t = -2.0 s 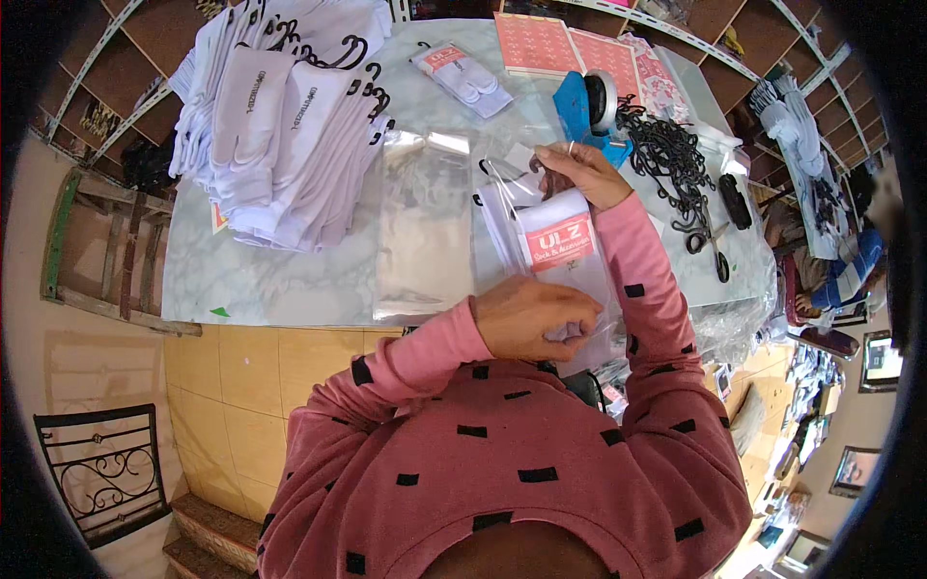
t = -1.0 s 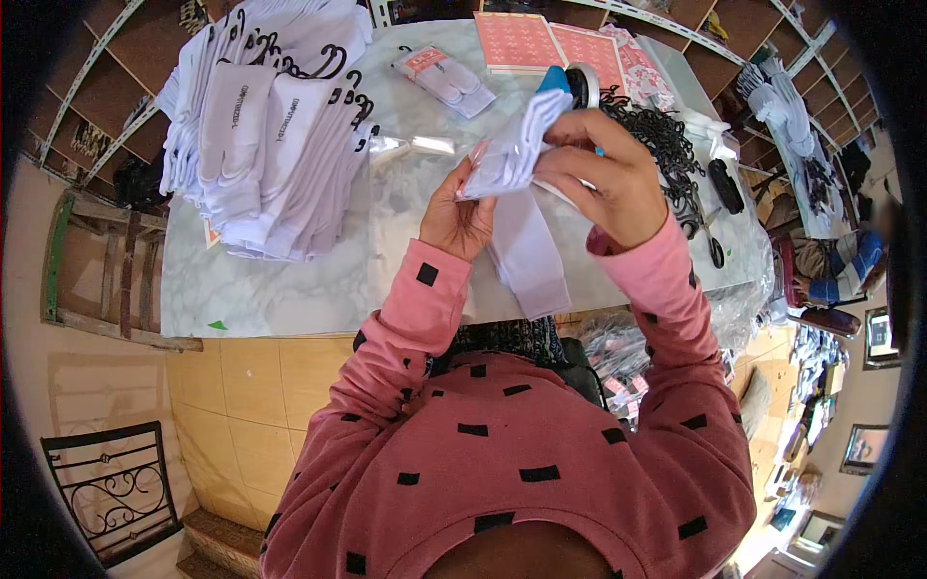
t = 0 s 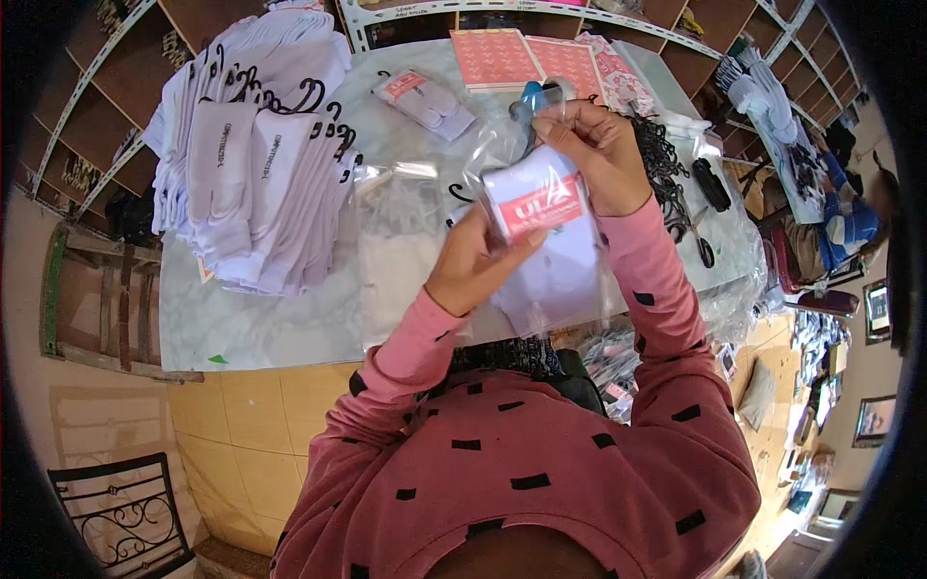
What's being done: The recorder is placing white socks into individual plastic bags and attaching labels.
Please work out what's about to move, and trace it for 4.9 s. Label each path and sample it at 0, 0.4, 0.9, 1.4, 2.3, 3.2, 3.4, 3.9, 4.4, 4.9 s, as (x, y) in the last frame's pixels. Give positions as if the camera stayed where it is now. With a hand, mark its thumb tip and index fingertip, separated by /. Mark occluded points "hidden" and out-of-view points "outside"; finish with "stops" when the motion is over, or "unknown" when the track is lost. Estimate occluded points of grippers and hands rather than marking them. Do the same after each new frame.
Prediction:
white sock pair in clear bag with pink label: (543, 232) (547, 269) (478, 195) (510, 222) (485, 211) (499, 218) (501, 221) (507, 220) (506, 235) (493, 80)
left hand: (539, 233)/(534, 198) (489, 212)/(484, 187) (352, 171)/(358, 171) (525, 213)/(492, 152) (463, 256)/(455, 276) (475, 255)/(465, 269) (476, 258)/(465, 270) (483, 260)/(468, 274) (474, 247)/(466, 264) (423, 188)/(423, 165)
right hand: (544, 130)/(536, 124) (510, 194)/(510, 188) (580, 183)/(581, 183) (598, 101)/(561, 112) (531, 257)/(533, 265) (592, 128)/(588, 129) (604, 143)/(601, 147) (599, 165)/(599, 174) (524, 237)/(545, 219) (529, 75)/(526, 52)

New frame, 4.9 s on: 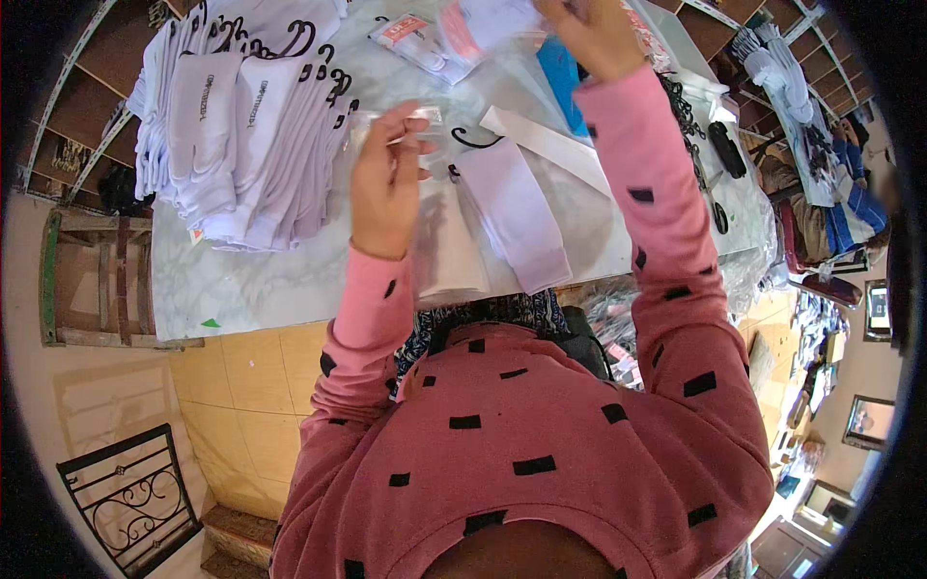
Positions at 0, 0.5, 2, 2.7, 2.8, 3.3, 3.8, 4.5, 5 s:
white sock pair in clear bag with pink label: (492, 23) (434, 7) stops
white sock pair with black hook: (514, 214) (518, 235) (510, 238) (517, 253) (514, 251) (514, 242) (517, 242) (522, 246) (511, 239)
pink and white paper label band: (550, 148) (558, 152) (549, 180) (501, 199) (500, 200) (504, 198) (506, 198) (501, 203) (488, 195)
left hand: (416, 135)/(416, 110) (483, 181)/(475, 169) (457, 188)/(460, 166) (478, 190)/(479, 196) (482, 187)/(478, 183) (485, 183)/(477, 179) (489, 185)/(482, 182) (484, 183)/(481, 180) (373, 230)/(338, 203)
right hand: (533, 16)/outside (597, 188)/(606, 162) (544, 172)/(541, 164) (522, 183)/(518, 181) (519, 180)/(514, 178) (537, 154)/(537, 144) (617, 97)/(609, 108) (500, 195)/(536, 177) (492, 210)/(514, 171)

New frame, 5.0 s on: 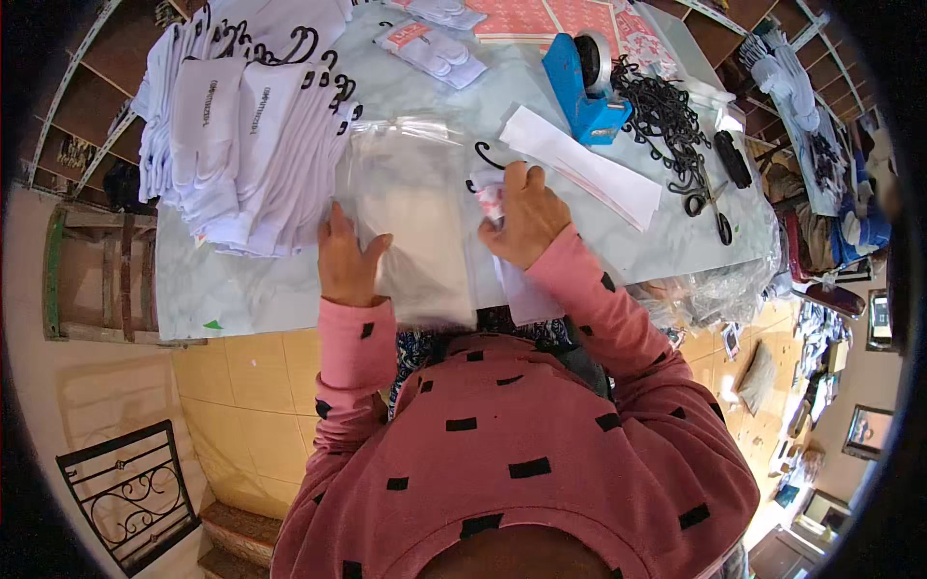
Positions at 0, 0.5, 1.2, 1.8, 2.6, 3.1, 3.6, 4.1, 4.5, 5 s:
white sock pair with black hook: (514, 246) (563, 186) (552, 211) (534, 183) (578, 207) (558, 215) (506, 209) (508, 215) (483, 154) (520, 160)
pink and white paper label band: (492, 203) (559, 150) (540, 177) (525, 150) (566, 174) (540, 195) (478, 171) (479, 177) (440, 124) (481, 131)
clear plastic bag: (413, 220) (417, 219) (403, 214) (429, 199) (425, 188) (487, 167) (487, 190) (493, 199) (484, 153) (522, 158)
left hand: (377, 234)/(342, 205) (370, 235)/(357, 232) (345, 199)/(355, 192) (445, 162)/(462, 177) (410, 147)/(418, 174) (459, 163)/(471, 155) (468, 158)/(451, 131) (466, 182)/(454, 159) (495, 185)/(490, 173) (545, 239)/(538, 226)
right hand: (496, 217)/(519, 178) (570, 155)/(557, 148) (556, 163)/(561, 134) (549, 149)/(545, 170) (600, 161)/(592, 138) (562, 185)/(554, 132) (528, 200)/(519, 212) (530, 225)/(538, 218) (531, 185)/(540, 137) (558, 114)/(534, 137)

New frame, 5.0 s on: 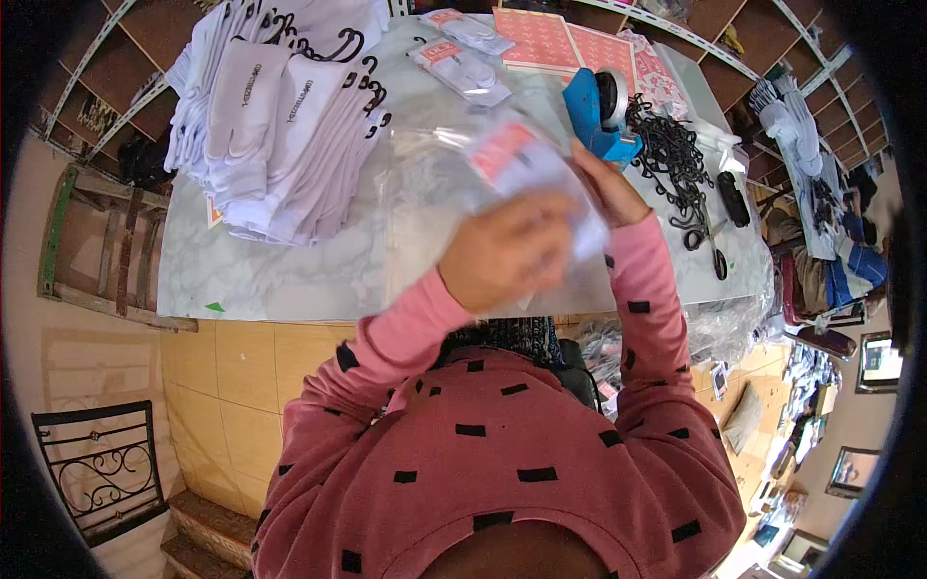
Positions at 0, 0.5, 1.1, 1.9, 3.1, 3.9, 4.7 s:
white sock pair with black hook: (536, 181) (564, 253) (557, 273) (557, 273) (577, 171) (639, 177) (560, 142)
pink and white paper label band: (503, 151) (560, 242) (551, 265) (550, 267) (523, 207) hidden (522, 193)
clear plastic bag: (536, 181) (557, 246) (555, 268) (555, 268) (589, 168) (636, 170) (576, 124)
left hand: (553, 254)/(548, 241) (503, 160)/(491, 138) (517, 194)/(500, 176) (512, 185)/(511, 181) (515, 221)/(509, 188) (402, 129)/(370, 79) (495, 181)/(485, 172)
right hand: (574, 143)/(548, 162) (534, 154)/(535, 163) (526, 155)/(535, 136) (535, 160)/(541, 132) (691, 80)/(662, 75) (619, 177)/(611, 151) (660, 82)/(625, 45)

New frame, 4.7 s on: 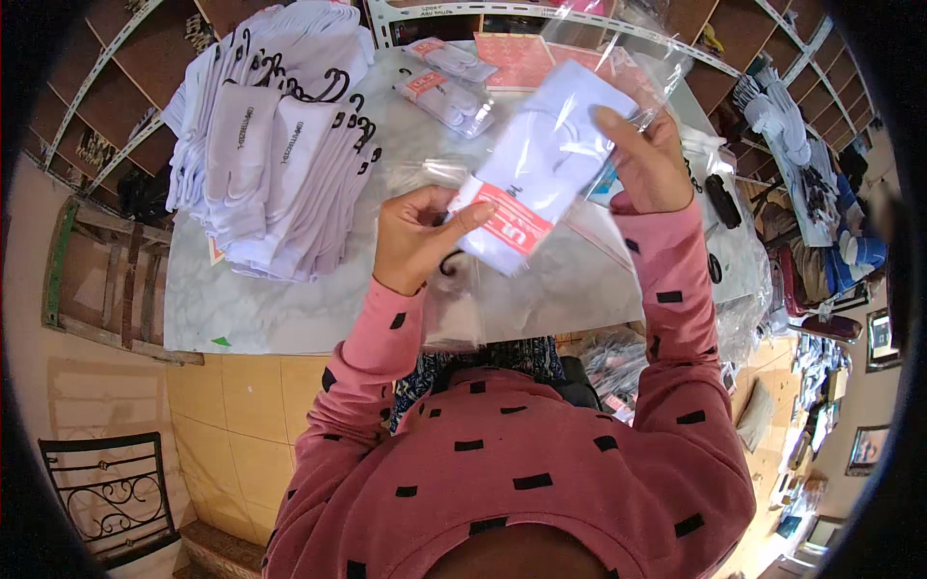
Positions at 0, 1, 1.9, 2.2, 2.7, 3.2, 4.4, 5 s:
white sock pair in clear bag with pink label: (452, 61) (452, 61) (452, 61) (452, 61) (452, 61) (452, 61) (448, 63) (484, 192)
white sock pair with black hook: (543, 166) (473, 201) (473, 205) (473, 206) (475, 209) (477, 82) (393, 102) (393, 102)
pink and white paper label band: (510, 219) (470, 164) (472, 167) (473, 171) (474, 172) (442, 98) (375, 84) (375, 84)
clear plastic bag: (558, 148) (473, 203) (474, 209) (473, 210) (477, 212) (477, 82) (393, 102) (393, 102)
left hand: (484, 209)/(474, 200) (453, 249)/(456, 259) (452, 246)/(450, 259) (453, 249)/(451, 262) (452, 249)/(450, 265) (414, 228)/(372, 188) (416, 188)/(423, 171) (455, 165)/(476, 158)
right hand: (636, 97)/(600, 63) (516, 254)/(517, 259) (611, 177)/(619, 186) (497, 232)/(517, 230) (506, 201)/(525, 177) (497, 110)/(497, 66) (480, 74)/(492, 61) (531, 192)/(522, 164)

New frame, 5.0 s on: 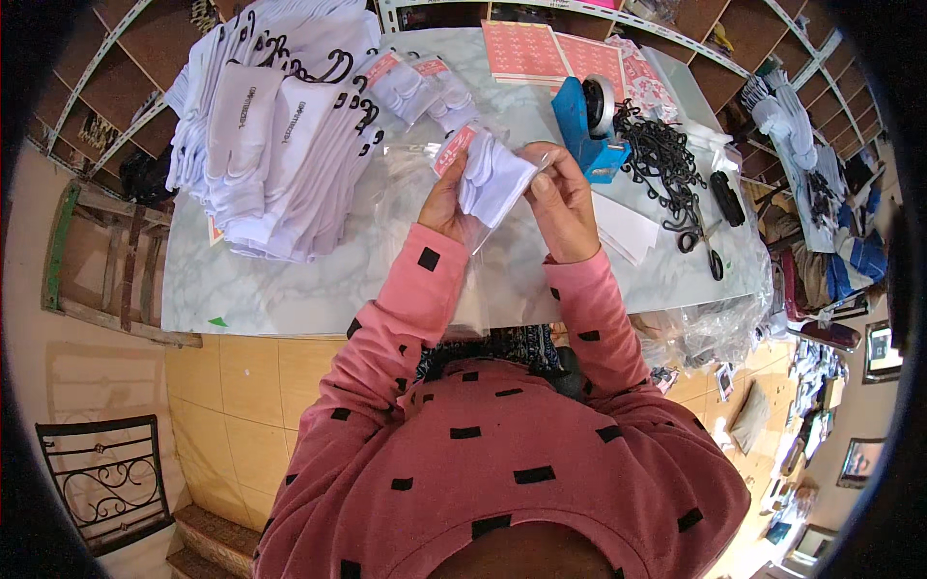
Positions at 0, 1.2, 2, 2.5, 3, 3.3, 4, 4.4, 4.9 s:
white sock pair in clear bag with pink label: (485, 177) (453, 157) (457, 160) (466, 167) (491, 177) (497, 180) (488, 179) (525, 140) (550, 249)
left hand: (458, 150)/(479, 144) (427, 136)/(430, 131) (428, 135)/(430, 132) (443, 142)/(444, 138) (470, 147)/(475, 144) (480, 154)/(485, 153) (419, 88)/(430, 95) (398, 120)/(416, 117) (489, 140)/(487, 115)
right hand: (533, 178)/(525, 151) (572, 250)/(572, 233) (549, 258)/(572, 211) (570, 280)/(556, 228) (550, 290)/(535, 212) (546, 284)/(533, 220) (572, 297)/(562, 234) (625, 200)/(669, 174) (581, 153)/(571, 119)

